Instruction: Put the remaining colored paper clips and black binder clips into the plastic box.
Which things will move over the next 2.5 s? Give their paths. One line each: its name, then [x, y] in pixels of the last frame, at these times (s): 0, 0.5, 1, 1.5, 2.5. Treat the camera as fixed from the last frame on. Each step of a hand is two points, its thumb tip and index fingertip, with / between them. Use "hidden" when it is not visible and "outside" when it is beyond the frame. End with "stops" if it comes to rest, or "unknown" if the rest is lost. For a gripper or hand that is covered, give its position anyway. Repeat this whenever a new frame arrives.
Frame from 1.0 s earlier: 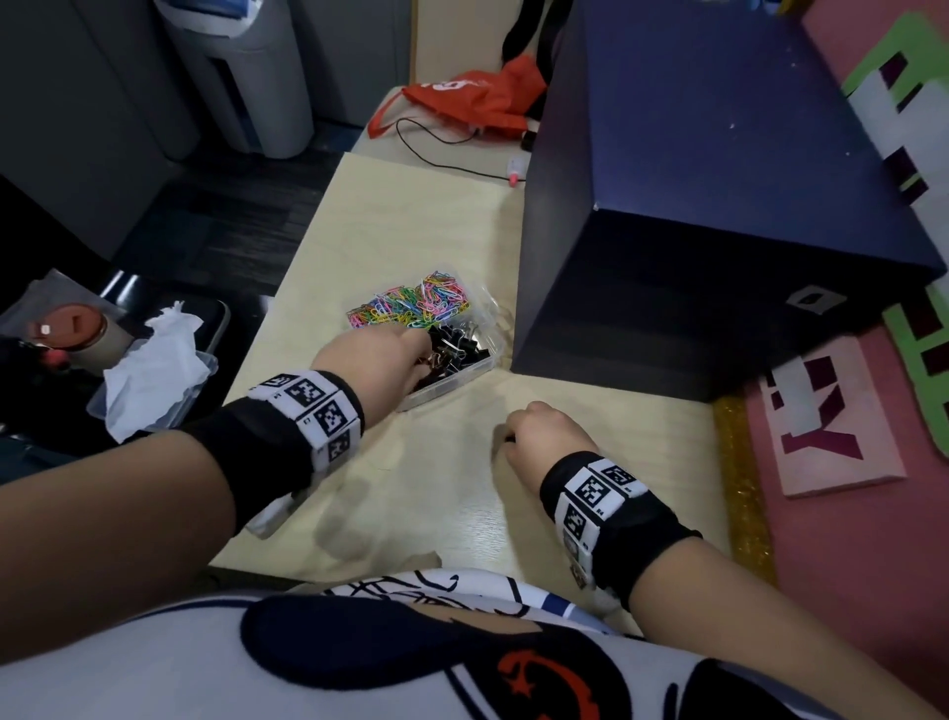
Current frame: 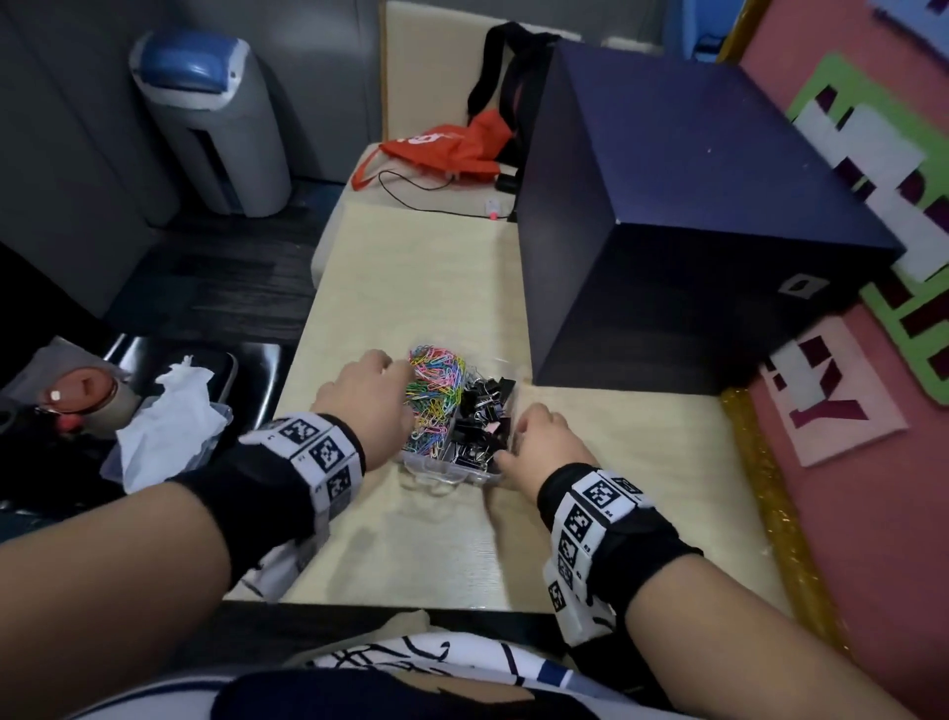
clear plastic box of clips: [457, 416] [504, 455] [512, 457] stops
left hand: [412, 401]/[411, 372] [445, 439]/[442, 410] stops
right hand: [499, 450]/[522, 425] [569, 498]/[518, 419] [584, 467]/[563, 450] [569, 484]/[526, 446] [581, 458]/[591, 449]

